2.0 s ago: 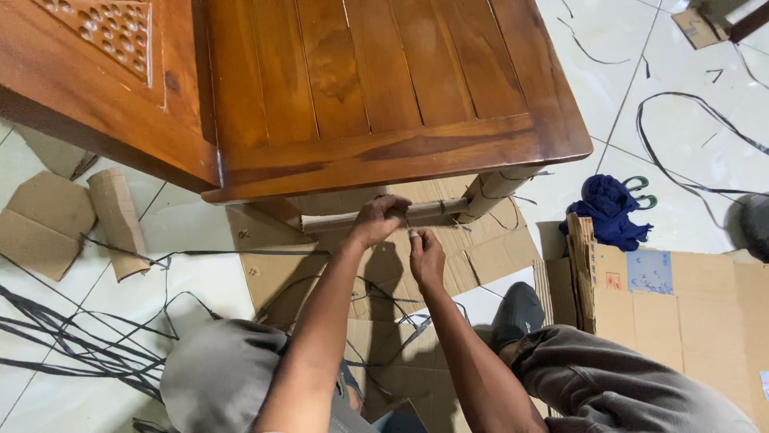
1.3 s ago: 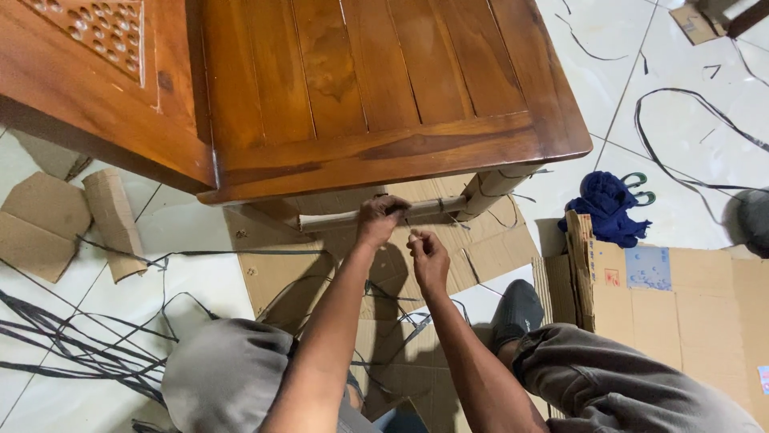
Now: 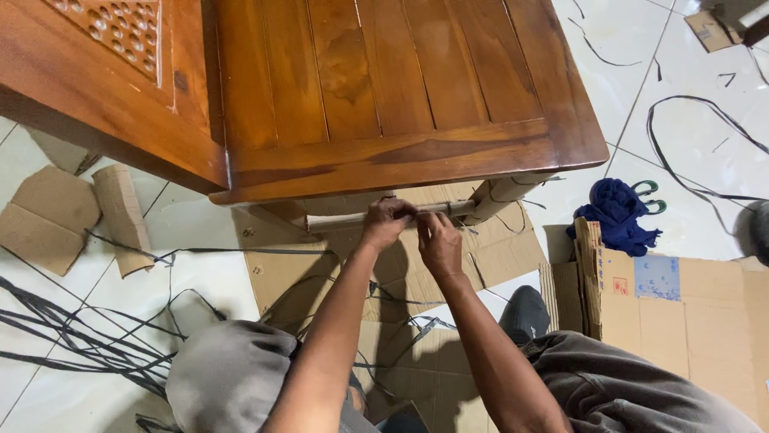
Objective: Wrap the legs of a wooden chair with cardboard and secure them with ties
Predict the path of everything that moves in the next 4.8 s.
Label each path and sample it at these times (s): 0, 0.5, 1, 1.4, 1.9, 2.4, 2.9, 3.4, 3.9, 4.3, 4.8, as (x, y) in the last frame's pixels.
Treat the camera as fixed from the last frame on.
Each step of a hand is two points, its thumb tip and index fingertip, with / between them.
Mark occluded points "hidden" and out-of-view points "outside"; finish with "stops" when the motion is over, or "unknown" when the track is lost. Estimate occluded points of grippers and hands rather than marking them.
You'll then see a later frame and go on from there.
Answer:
left hand: (412, 218)/(416, 214) (409, 216)/(415, 213) (408, 219)/(413, 215) (406, 216)/(411, 213) (411, 212)/(413, 206) (405, 206)/(405, 205) (401, 200)/(403, 201) (399, 199)/(400, 201) (403, 200)/(403, 204) (406, 206)/(405, 209) (408, 206)/(407, 207)
right hand: (421, 221)/(418, 220) (421, 225)/(423, 226) (417, 221)/(416, 217) (417, 220)/(415, 218) (420, 213)/(415, 216) (414, 222)/(413, 225) (417, 228)/(417, 234) (417, 230)/(415, 235) (414, 231)/(414, 231) (412, 219)/(412, 216) (406, 221)/(408, 218)

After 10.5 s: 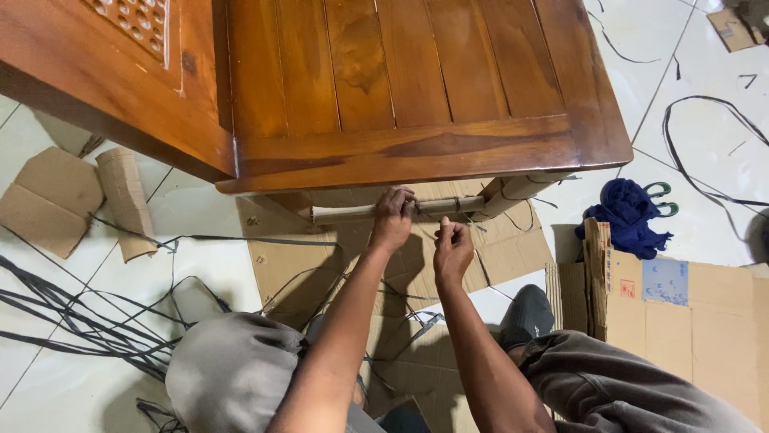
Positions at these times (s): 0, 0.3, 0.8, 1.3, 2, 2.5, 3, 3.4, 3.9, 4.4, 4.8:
short black plastic tie: hidden hidden hidden hidden hidden hidden hidden hidden (246, 386) (232, 347) (234, 339)
left hand: (412, 204)/(413, 203) (419, 211)/(414, 202) (411, 202)/(415, 199) (386, 250)/(389, 247) (307, 323)/(309, 318) (258, 358)/(258, 353) (242, 378)/(236, 373) (231, 390)/(222, 392) (233, 396)/(222, 385) (217, 357)/(216, 347) (231, 329)/(226, 324)
right hand: (447, 219)/(444, 228) (455, 222)/(450, 232) (462, 251)/(458, 262) (444, 275)/(444, 284) (349, 300)/(352, 307) (278, 351)/(290, 348) (264, 366)/(280, 357) (247, 378)/(260, 368) (252, 380)/(261, 374) (240, 350)/(247, 358) (231, 338)/(228, 339)

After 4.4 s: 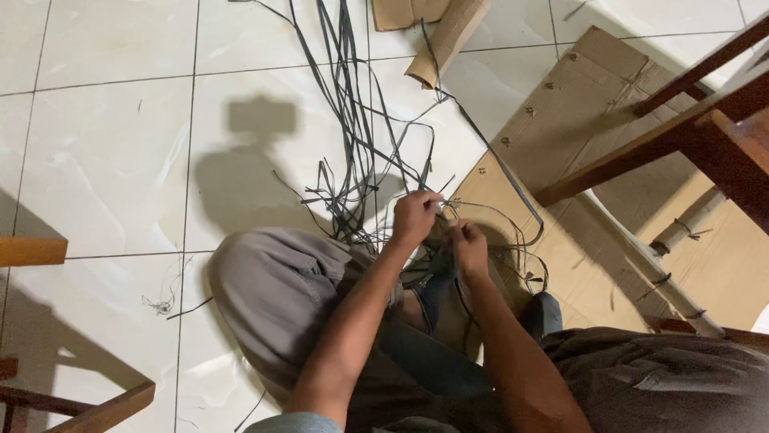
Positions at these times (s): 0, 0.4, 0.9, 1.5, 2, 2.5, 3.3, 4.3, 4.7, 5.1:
short black plastic tie: (451, 210) (485, 210) (584, 243) (638, 292) (648, 282) (638, 268) (661, 249) (661, 247) (654, 246) (650, 252)
left hand: (433, 205)/(442, 199) (483, 201)/(480, 194) (590, 225)/(585, 223) (638, 242)/(657, 234) (626, 241)/(638, 235) (637, 250)/(645, 242) (618, 247)/(627, 242) (659, 244)/(645, 249) (646, 240)/(627, 241) (667, 242)/(652, 240)
right hand: (456, 219)/(448, 228) (503, 208)/(487, 205) (585, 257)/(580, 263) (632, 313)/(632, 323) (642, 302)/(640, 310) (639, 278)/(630, 277) (660, 254)/(655, 262) (669, 248)/(654, 263) (665, 251)/(652, 258) (644, 265)/(640, 265)

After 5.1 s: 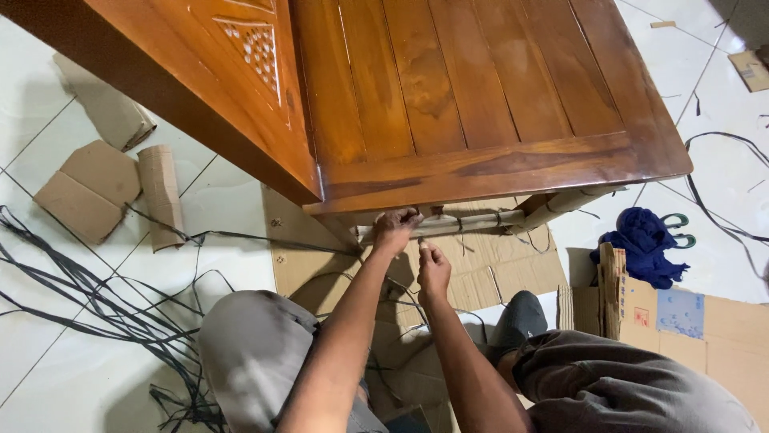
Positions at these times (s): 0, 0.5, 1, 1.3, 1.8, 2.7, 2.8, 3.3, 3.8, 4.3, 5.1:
short black plastic tie: (419, 232) (423, 235) (432, 227) (434, 224) (426, 228) (428, 224) (426, 225) (422, 222) (416, 221) (420, 225) (422, 224)
left hand: (421, 217)/(417, 218) (425, 225)/(424, 223) (427, 229)/(427, 225) (426, 228)/(427, 226) (424, 231)/(427, 228) (420, 222)/(421, 217) (416, 218)/(416, 216) (414, 219)/(414, 217) (408, 227)/(406, 230) (417, 213)/(403, 238) (416, 215)/(414, 214)
right hand: (423, 245)/(421, 249) (424, 246)/(424, 251) (437, 240)/(432, 240) (431, 254)/(429, 236) (430, 237)/(427, 235) (440, 231)/(439, 233) (436, 228)/(435, 234) (438, 206)/(435, 209) (427, 203)/(427, 198) (442, 239)/(436, 240) (424, 235)/(425, 242)

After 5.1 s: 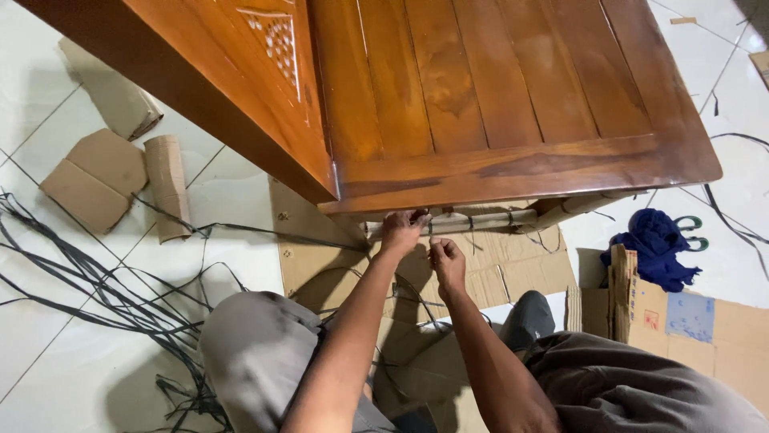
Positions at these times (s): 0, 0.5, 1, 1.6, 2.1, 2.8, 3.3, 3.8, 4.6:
right hand: (432, 239)/(433, 246) (435, 248)/(435, 254) (432, 238)/(434, 239) (442, 232)/(449, 229) (437, 233)/(436, 236) (440, 229)/(441, 232) (442, 238)/(439, 243) stops

